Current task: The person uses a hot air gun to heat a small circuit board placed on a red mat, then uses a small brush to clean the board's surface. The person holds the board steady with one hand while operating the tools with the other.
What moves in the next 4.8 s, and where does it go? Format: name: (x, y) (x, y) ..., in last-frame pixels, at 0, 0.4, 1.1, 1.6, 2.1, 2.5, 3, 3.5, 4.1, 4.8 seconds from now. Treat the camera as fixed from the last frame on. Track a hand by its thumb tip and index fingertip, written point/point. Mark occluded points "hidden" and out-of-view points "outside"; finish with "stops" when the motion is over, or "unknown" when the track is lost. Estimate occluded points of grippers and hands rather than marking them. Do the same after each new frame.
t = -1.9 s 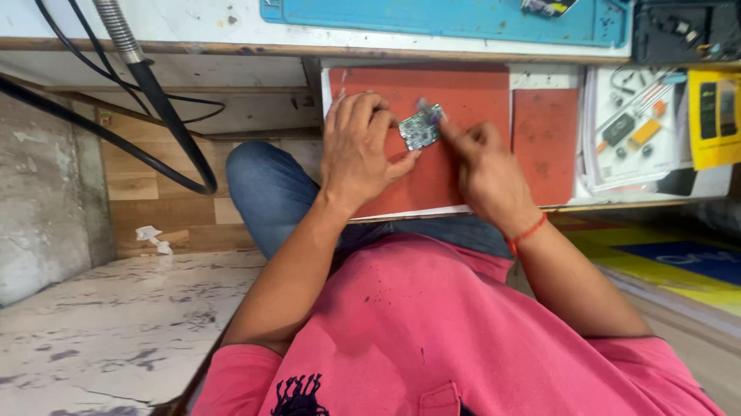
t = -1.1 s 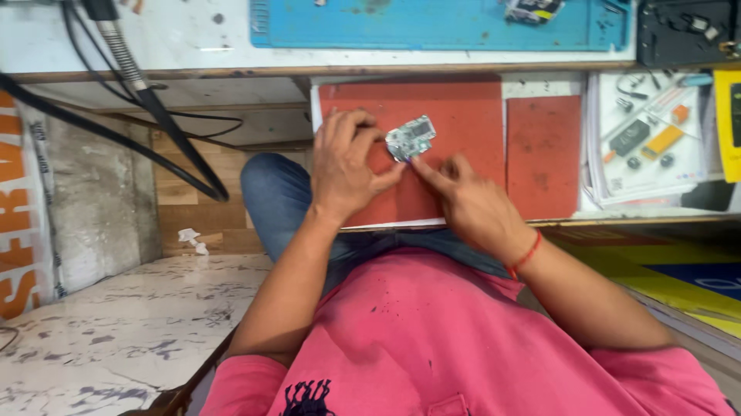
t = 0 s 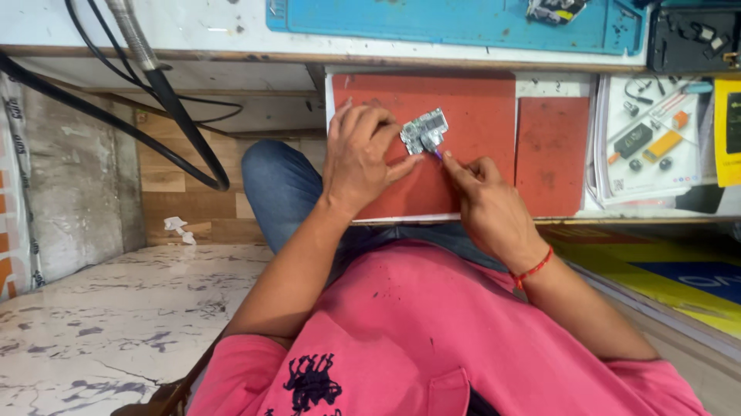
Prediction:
small cleaning brush: (435, 148) (438, 127) (432, 118) (437, 112) (422, 149) (422, 140) (420, 144) (433, 139) (439, 137) (419, 150)
right hand: (459, 166)/(436, 128) (462, 168)/(430, 127) (457, 165)/(435, 124) (462, 169)/(443, 132) (455, 175)/(423, 134) (453, 162)/(418, 121) (453, 167)/(416, 129) (468, 170)/(433, 121) (467, 172)/(437, 127) (451, 179)/(412, 142)

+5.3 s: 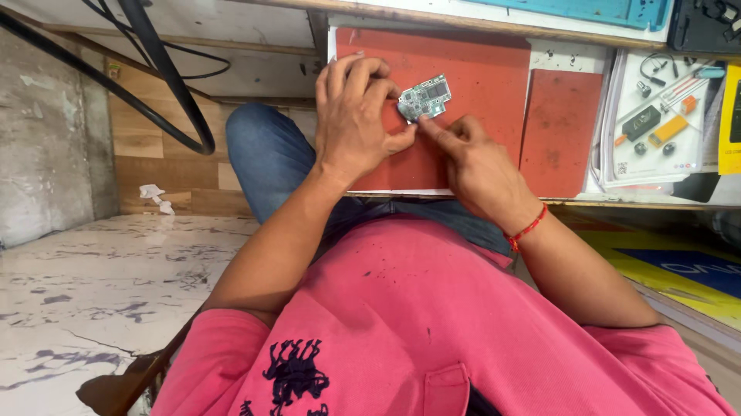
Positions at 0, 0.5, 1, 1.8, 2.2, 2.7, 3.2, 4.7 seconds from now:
small cleaning brush: (417, 114) (427, 113) (433, 83) (429, 102) (443, 76) (446, 74) (441, 105) (434, 107)
small green circuit board: (424, 98) (424, 101) (420, 102) (422, 97) (421, 99) (422, 96) (426, 114) (431, 96)
left hand: (407, 128)/(389, 101) (410, 122)/(392, 92) (408, 127)/(392, 94) (408, 125)/(395, 95) (409, 127)/(395, 96) (411, 119)/(398, 84) (413, 142)/(400, 108) (415, 125)/(402, 91)
right hand: (449, 143)/(407, 101) (459, 140)/(419, 95) (461, 120)/(434, 81) (458, 129)/(425, 91) (465, 118)/(441, 76) (466, 112)/(445, 65) (468, 154)/(434, 111) (469, 123)/(433, 82)

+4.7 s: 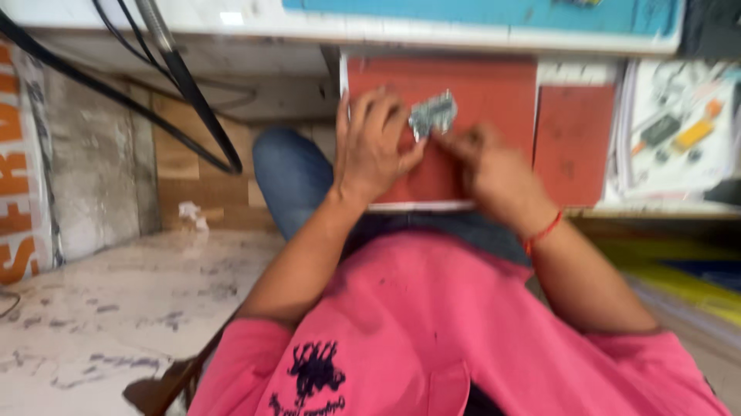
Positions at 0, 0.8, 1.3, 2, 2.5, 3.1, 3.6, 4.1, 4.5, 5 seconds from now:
small cleaning brush: (433, 127) (423, 96) (443, 113) (437, 102) (437, 87) (415, 127) (417, 127) (418, 128) (426, 117) (425, 121)
small green circuit board: (432, 116) (416, 118) (421, 114) (421, 119) (418, 112) stops
left hand: (418, 143)/(404, 112) (412, 143)/(398, 117) (414, 141)/(393, 108) (411, 142)/(391, 121) (410, 139)/(391, 112) stops
right hand: (467, 141)/(431, 105) (455, 145)/(427, 105) (459, 147)/(430, 107) (457, 139)/(429, 99) (456, 138)/(428, 97) (454, 149)/(418, 109) (454, 152)/(422, 113) (455, 152)/(421, 112) (447, 143)/(418, 107) (449, 140)/(420, 104)

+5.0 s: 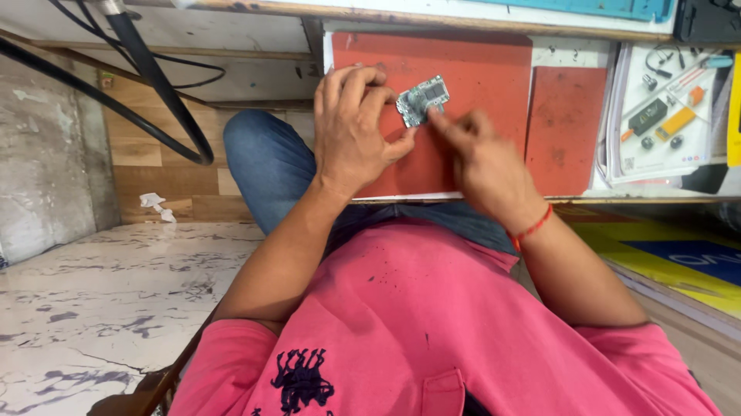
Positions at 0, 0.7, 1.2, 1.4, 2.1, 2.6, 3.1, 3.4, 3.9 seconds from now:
small cleaning brush: (426, 110) (437, 99) (416, 114) (431, 97) (445, 169) (449, 105) (432, 131) (435, 128) (443, 91)
small green circuit board: (423, 101) (420, 99) (424, 98) (423, 92) (427, 193) (432, 119) (427, 115) (433, 116) (424, 114)
left hand: (408, 129)/(389, 102) (407, 129)/(388, 101) (406, 129)/(389, 103) (408, 132)/(390, 106) (428, 194)/(408, 155) (418, 148)/(401, 116) (413, 141)/(397, 110) stops
right hand: (451, 130)/(421, 91) (455, 131)/(429, 89) (455, 134)/(421, 92) (458, 135)/(423, 94) (476, 188)/(440, 142) (486, 147)/(455, 108) (465, 159)/(424, 120) (461, 156)/(426, 112) (471, 132)/(440, 88)

